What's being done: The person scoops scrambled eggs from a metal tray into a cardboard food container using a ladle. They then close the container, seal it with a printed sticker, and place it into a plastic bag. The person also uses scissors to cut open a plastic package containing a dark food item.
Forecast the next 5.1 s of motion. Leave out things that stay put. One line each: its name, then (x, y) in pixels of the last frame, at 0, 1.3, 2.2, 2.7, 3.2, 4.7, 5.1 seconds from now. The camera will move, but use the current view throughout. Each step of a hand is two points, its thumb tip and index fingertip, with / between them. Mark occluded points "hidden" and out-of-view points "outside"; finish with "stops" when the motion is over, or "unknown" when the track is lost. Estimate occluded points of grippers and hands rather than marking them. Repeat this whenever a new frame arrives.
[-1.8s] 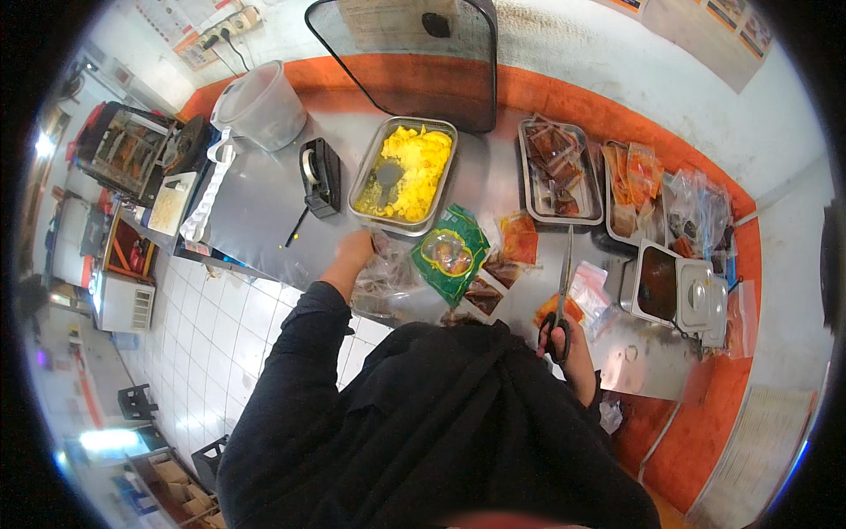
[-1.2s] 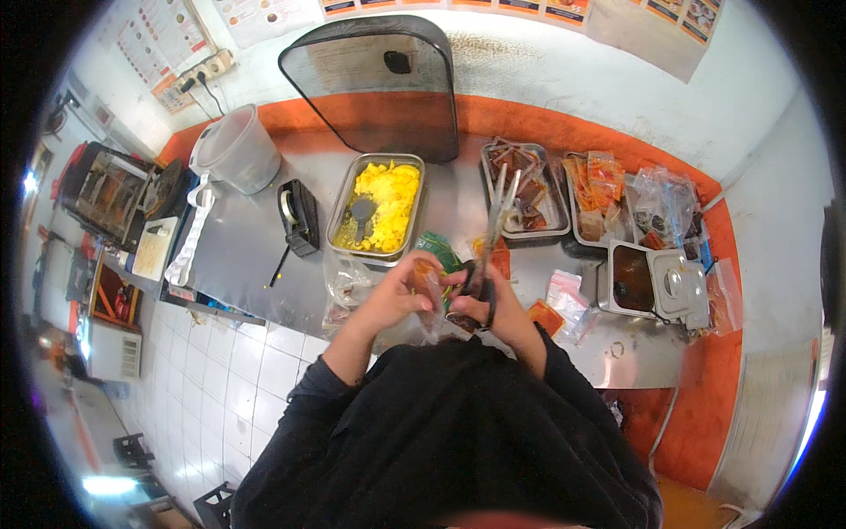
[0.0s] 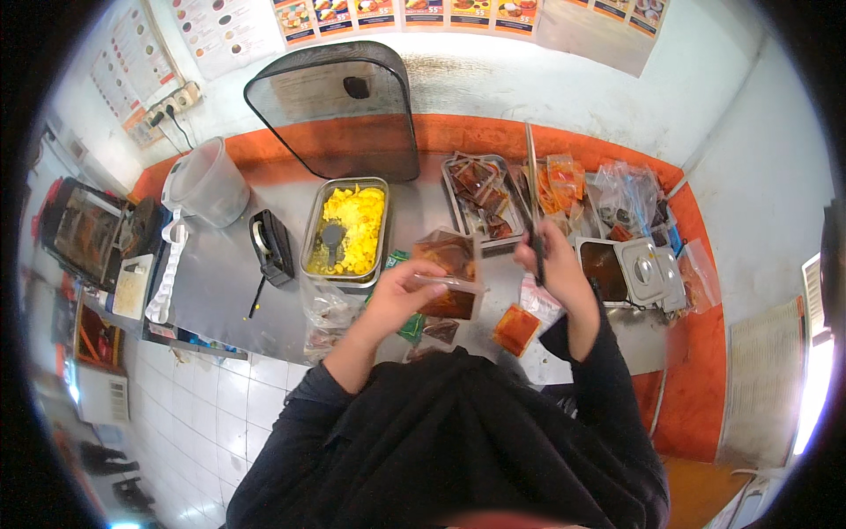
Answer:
black-handled scissors: (537, 218) (494, 328) (509, 305) (548, 303) (525, 299) (470, 250) (496, 238)
strip of brown sauce packets: (447, 275) (452, 295) (467, 286) (475, 189) (479, 179) hidden hidden
strip of brown sauce packets: hidden hidden hidden hidden hidden (394, 285) (435, 271)
left hand: (442, 293)/(439, 271) (454, 317)/(471, 270) (480, 296)/(489, 255) (470, 181)/(444, 160) (332, 265)/(329, 265) (369, 267)/(365, 258) (438, 295)/(432, 255)
right hand: (512, 259)/(523, 248) (523, 371)/(518, 349) (515, 339)/(507, 342) (550, 322)/(531, 331) (532, 319)/(515, 327) (437, 298)/(443, 267) (457, 265)/(465, 247)

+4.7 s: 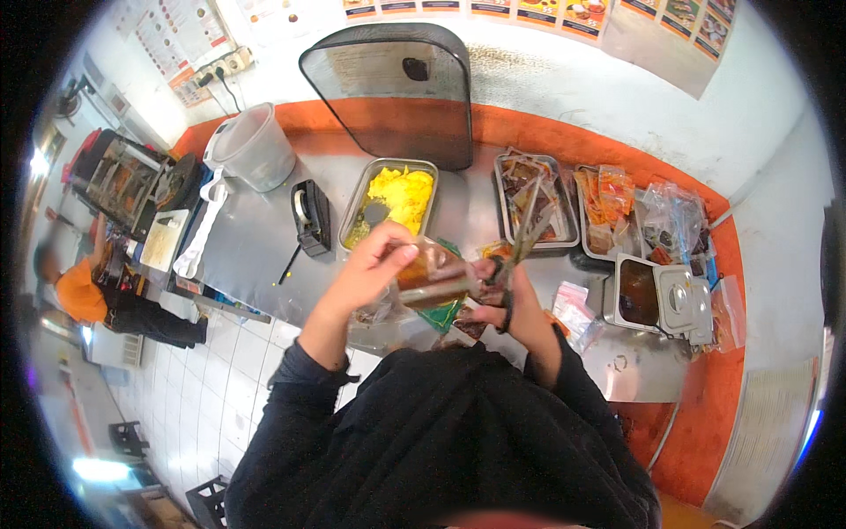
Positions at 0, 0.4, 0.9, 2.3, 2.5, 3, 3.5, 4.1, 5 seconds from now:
black-handled scissors: (516, 251) (543, 242) (543, 325) (517, 326) (531, 316) (588, 316) (580, 302) (532, 305) (544, 320)
strip of brown sauce packets: (434, 275) (477, 267) (475, 266) (505, 307) (507, 312) (525, 203) (538, 178) hidden hidden
left hand: (411, 253)/(408, 244) (476, 292)/(477, 250) (469, 283)/(484, 227) (505, 334)/(537, 282) (508, 332)/(533, 285) (525, 226)/(513, 180) (449, 170)/(444, 168) (369, 297)/(370, 287) (369, 291)/(368, 285)
right hand: (475, 295)/(485, 264) (500, 264)/(510, 246) (567, 379)/(555, 355) (530, 369)/(519, 359) (538, 353)/(527, 352) (588, 343)/(566, 345) (577, 335)/(559, 336) (537, 333)/(523, 337) (539, 348)/(531, 349)

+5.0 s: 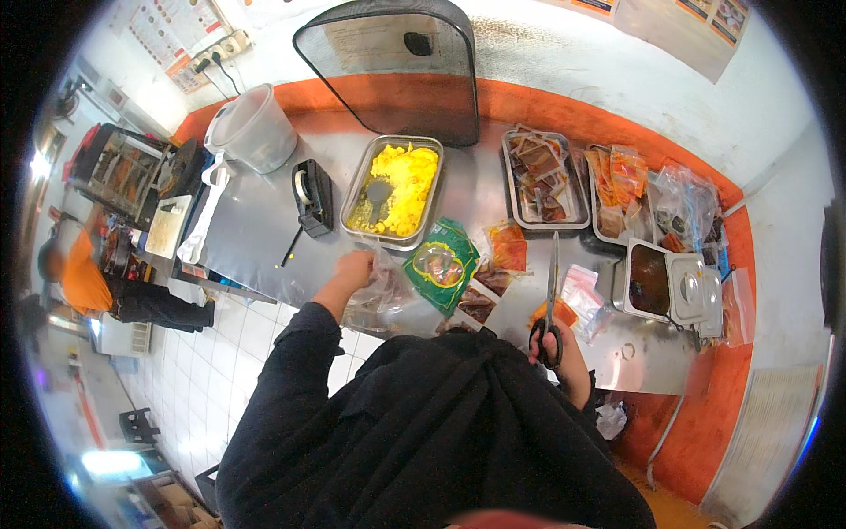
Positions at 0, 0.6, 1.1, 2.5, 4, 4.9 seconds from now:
black-handled scissors: (551, 307) (530, 309) (536, 311) (534, 221) (535, 307) (525, 316)
strip of brown sauce packets: hidden (372, 280) (373, 282) (457, 255) (491, 251) (499, 268)
clear plastic bag: (378, 291) (372, 291) (377, 289) (351, 274) stops
left hand: (373, 271)/(372, 265) (360, 274)/(357, 272) (361, 281)/(353, 278) (409, 252)/(410, 255) (468, 280)/(485, 206) (485, 293)/(513, 228)
right hand: (545, 336)/(537, 336) (521, 337)/(521, 336) (526, 341)/(524, 338) (491, 243)/(512, 232) (567, 365)/(554, 348) (552, 364)/(543, 354)

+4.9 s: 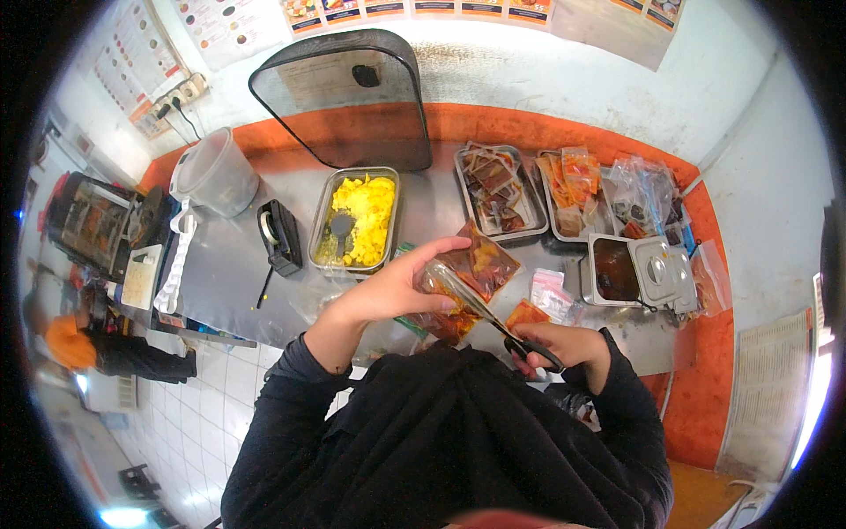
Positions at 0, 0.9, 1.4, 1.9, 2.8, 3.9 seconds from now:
black-handled scissors: (494, 323) (512, 300) (570, 298) (563, 293) (549, 285) (554, 288)
strip of brown sauce packets: (463, 282) (478, 286) (481, 194) (479, 176) hidden hidden
left hand: (451, 307)/(469, 242) (479, 300)/(493, 253) (482, 211)/(471, 186) (444, 177)/(439, 158) (501, 176)/(502, 174) (496, 220)/(503, 201)
right hand: (528, 363)/(518, 356) (531, 340)/(516, 340) (575, 324)/(552, 329) (565, 312)/(548, 322) (548, 303)/(533, 300) (553, 302)/(541, 313)

